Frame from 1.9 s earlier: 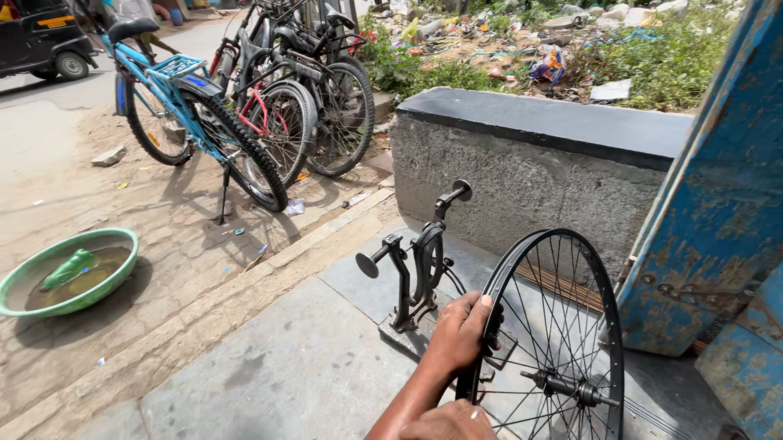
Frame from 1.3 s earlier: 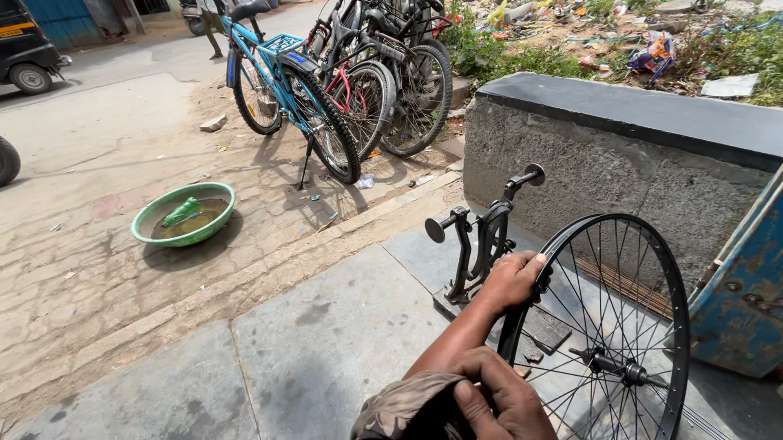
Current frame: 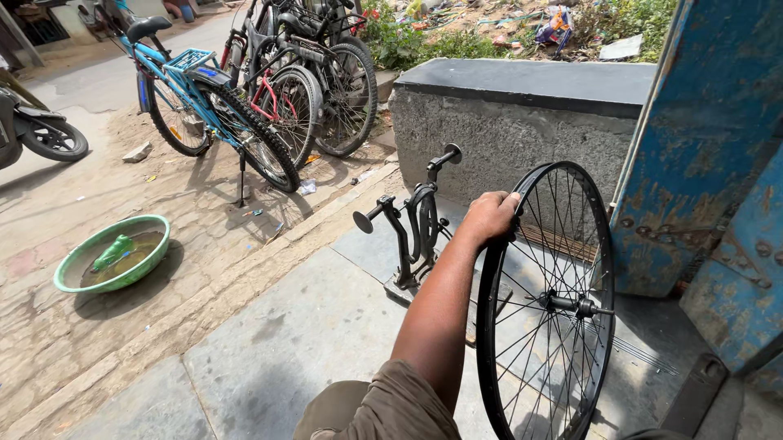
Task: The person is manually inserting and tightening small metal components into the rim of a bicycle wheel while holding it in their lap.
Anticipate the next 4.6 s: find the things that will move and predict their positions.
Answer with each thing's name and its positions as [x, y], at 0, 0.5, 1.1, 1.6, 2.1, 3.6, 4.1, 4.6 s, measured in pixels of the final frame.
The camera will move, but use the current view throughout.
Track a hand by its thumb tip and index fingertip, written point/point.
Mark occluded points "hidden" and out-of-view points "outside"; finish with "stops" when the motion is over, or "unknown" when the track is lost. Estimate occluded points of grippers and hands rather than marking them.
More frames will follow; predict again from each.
black spoked bicycle wheel: [551, 302] [574, 262] [559, 265] [524, 267] [540, 264] [529, 270] stops
round metal spoke key: hidden hidden hidden hidden [533, 293] [474, 290] [478, 285] [477, 284]
left hand: [518, 193]/[514, 200] [525, 224]/[524, 225] [500, 259]/[489, 265] [468, 253]/[476, 263] [491, 270]/[495, 275] [459, 271]/[465, 263] [467, 268]/[474, 266] [465, 268]/[472, 265]
right hand: [465, 418]/[454, 418] [530, 270]/[535, 250] [486, 303]/[502, 287] [476, 292]/[482, 291] [517, 300]/[537, 292] [465, 289]/[484, 278] [475, 295]/[474, 286] [484, 284]/[475, 286]

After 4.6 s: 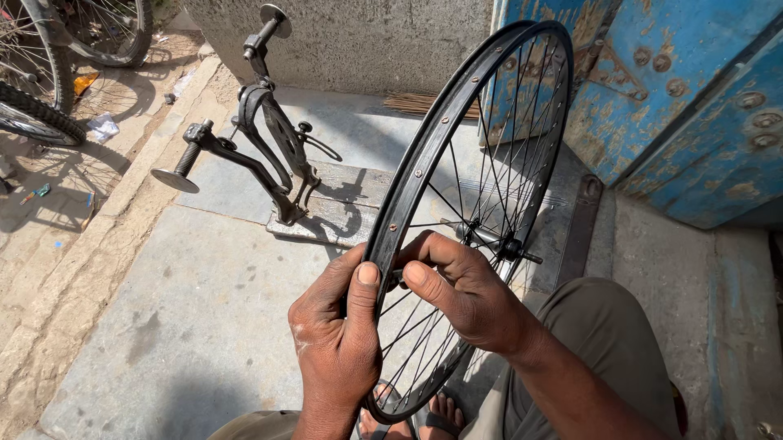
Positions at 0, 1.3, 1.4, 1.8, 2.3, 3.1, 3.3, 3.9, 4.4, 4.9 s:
black spoked bicycle wheel: [472, 226] [466, 236] [466, 237] [467, 236] [458, 234] [449, 239] [451, 239] [451, 231] [442, 237] [454, 236]
round metal spoke key: [396, 276] [406, 269] [396, 281] [394, 282] [386, 288] [390, 268] [395, 265] [406, 259] [408, 294] [381, 305]
left hand: [370, 267]/[377, 247] [364, 273]/[369, 242] [363, 274]/[369, 240] [365, 276]/[370, 243] [355, 278]/[359, 248] [357, 269]/[364, 243] [350, 263]/[356, 239] [360, 264]/[369, 233] [354, 261]/[358, 232] [356, 263]/[357, 234]
right hand: [408, 277]/[393, 276] [391, 298]/[403, 251] [392, 303]/[388, 260] [400, 268]/[374, 276] [354, 297]/[354, 280] [394, 279]/[372, 261] [393, 281]/[379, 272] [409, 262]/[407, 253] [401, 320]/[419, 278] [393, 290]/[390, 315]

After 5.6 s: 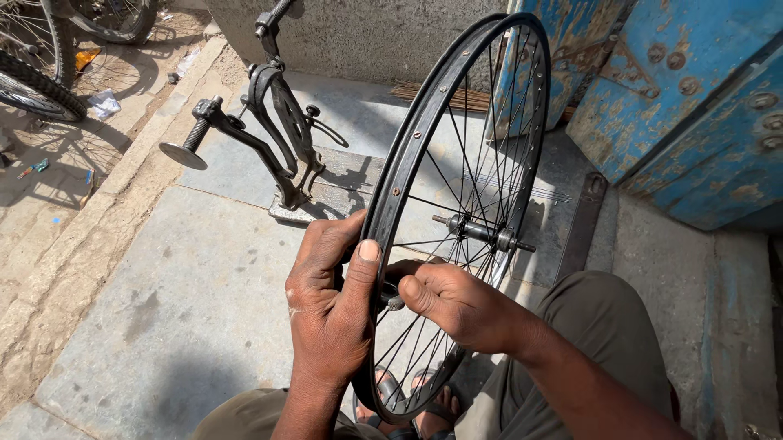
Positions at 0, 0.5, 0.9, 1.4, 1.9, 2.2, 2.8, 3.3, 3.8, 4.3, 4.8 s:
black spoked bicycle wheel: [460, 220] [465, 216] [460, 230] [457, 224] [461, 218] [460, 210] [468, 206] [483, 196] [469, 206] [455, 219] [454, 230]
round metal spoke key: [390, 295] [434, 252] [441, 246] [452, 237] [467, 239] [476, 240] hidden hidden hidden hidden hidden
left hand: [371, 243]/[373, 216] [394, 255]/[398, 245] [407, 260]/[410, 230] [404, 272]/[403, 227] [393, 264]/[400, 219] [400, 255]/[403, 211] [401, 255]/[395, 211] [407, 255]/[405, 213] [394, 261]/[389, 221] [375, 254]/[383, 219] [365, 257]/[385, 212]
right hand: [403, 287]/[378, 293] [427, 267]/[421, 244] [457, 227]/[426, 232] [437, 251]/[442, 224] [455, 249]/[456, 236] [468, 258]/[482, 237] [449, 260]/[423, 247] [427, 274]/[444, 237] [432, 251]/[399, 243] [427, 257]/[390, 263] [401, 289]/[396, 251]

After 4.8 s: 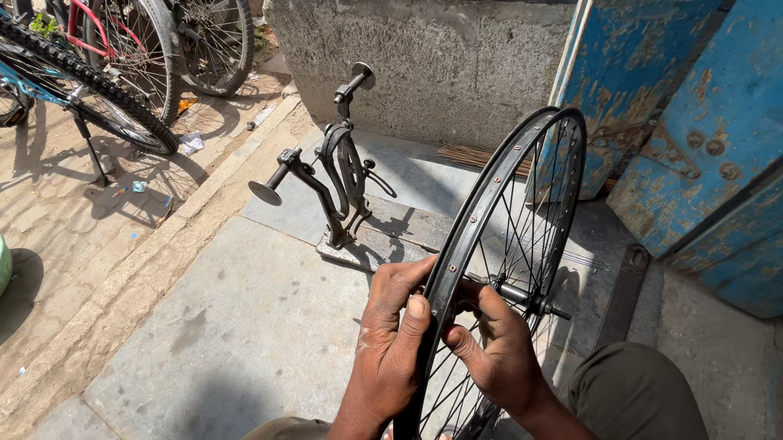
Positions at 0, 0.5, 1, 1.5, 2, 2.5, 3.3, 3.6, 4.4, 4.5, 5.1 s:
black spoked bicycle wheel: [497, 281] [501, 281] [504, 281] [502, 279] [509, 277] [501, 280] [519, 284] [504, 277] stops
round metal spoke key: hidden [460, 332] [446, 348] [447, 352] [488, 282] [481, 275] [490, 282] [503, 282] [441, 313] [443, 314] [446, 327]
left hand: [420, 296]/[436, 260] [425, 294]/[436, 257] [429, 292]/[440, 257] [435, 291]/[437, 258] [447, 302]/[454, 272] [429, 300]/[437, 277] [432, 302]/[438, 276] [425, 296]/[430, 272] stops
right hand: [442, 331]/[439, 296] [460, 356]/[473, 314] [447, 375]/[442, 345] [435, 348]/[441, 334] [495, 288]/[464, 269] [498, 276]/[490, 267] [487, 290]/[489, 277] [504, 301]/[512, 278] [452, 315]/[428, 292] [446, 320]/[430, 288] [435, 323]/[458, 289]

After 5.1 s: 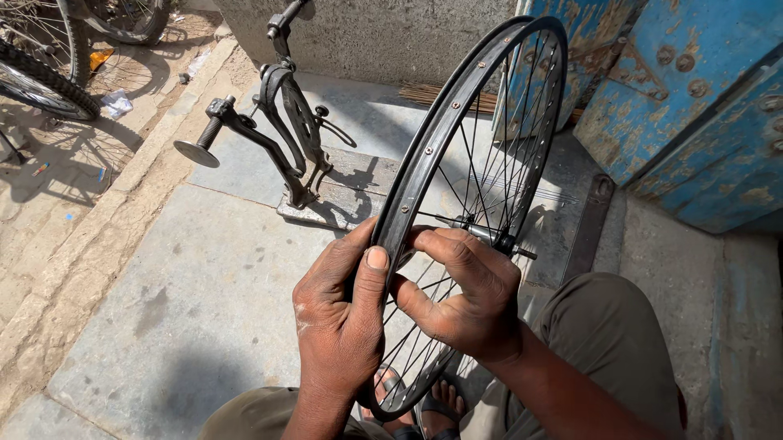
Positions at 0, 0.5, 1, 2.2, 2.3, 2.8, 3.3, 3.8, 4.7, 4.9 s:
black spoked bicycle wheel: [470, 222] [457, 225] [457, 224] [471, 219] [474, 215] [456, 213] [454, 220] [472, 224] [452, 229] [453, 232]
round metal spoke key: [407, 281] [411, 293] [404, 288] [410, 295] [416, 291] [430, 237] [429, 238] [429, 231] [416, 237] [419, 237]
left hand: [380, 252]/[383, 222] [371, 247]/[371, 218] [367, 245]/[368, 218] [383, 248]/[384, 220] [384, 250]/[381, 217] [393, 257]/[395, 225] [384, 258]/[381, 222] stops
right hand: [393, 279]/[415, 239] [423, 290]/[414, 266] [414, 291]/[397, 275] [397, 313]/[386, 296] [398, 303]/[389, 284] [449, 234]/[446, 243] [398, 256]/[395, 246] [424, 247]/[404, 232] [414, 256]/[428, 243] [425, 252]/[434, 239]

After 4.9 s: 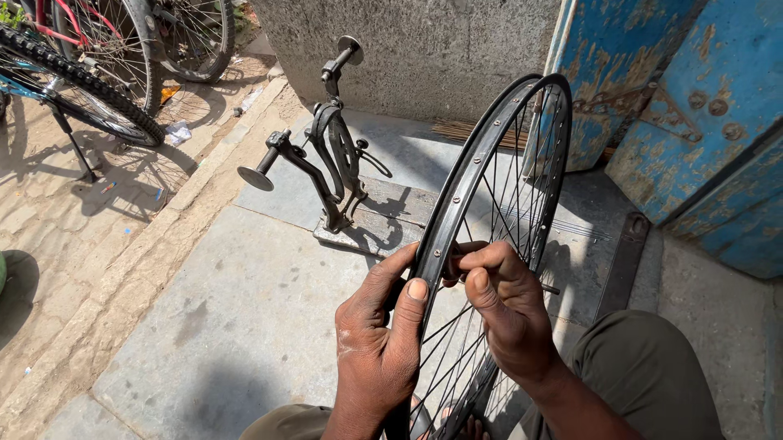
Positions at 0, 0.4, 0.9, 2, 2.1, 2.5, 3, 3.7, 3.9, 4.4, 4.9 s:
black spoked bicycle wheel: [487, 263] [488, 270] [486, 265] [499, 263] [503, 262] [501, 266] [482, 270] [492, 276] [502, 268] [521, 265] [504, 264]
round metal spoke key: [454, 266] [459, 260] [469, 276] [443, 301] [440, 303] [447, 295] [452, 319] [479, 293] [487, 286] [506, 268] [486, 257]
left hand: [421, 282]/[422, 249] [423, 286]/[422, 251] [421, 285]/[418, 248] [419, 291]/[413, 249] [419, 290]/[414, 252] [427, 290]/[421, 249] [414, 281]/[406, 240] [418, 279]/[425, 248] [426, 275]/[436, 248] [450, 298]/[454, 302] [438, 291]/[444, 307]
right hand: [460, 281]/[468, 270] [446, 278]/[475, 251] [455, 301]/[477, 260] [437, 310]/[411, 299] [427, 323]/[415, 301] [425, 329]/[448, 284] [443, 346]/[460, 305] [441, 332]/[431, 351] [458, 336]/[436, 329] [521, 236]/[485, 255] [486, 267]/[475, 245]

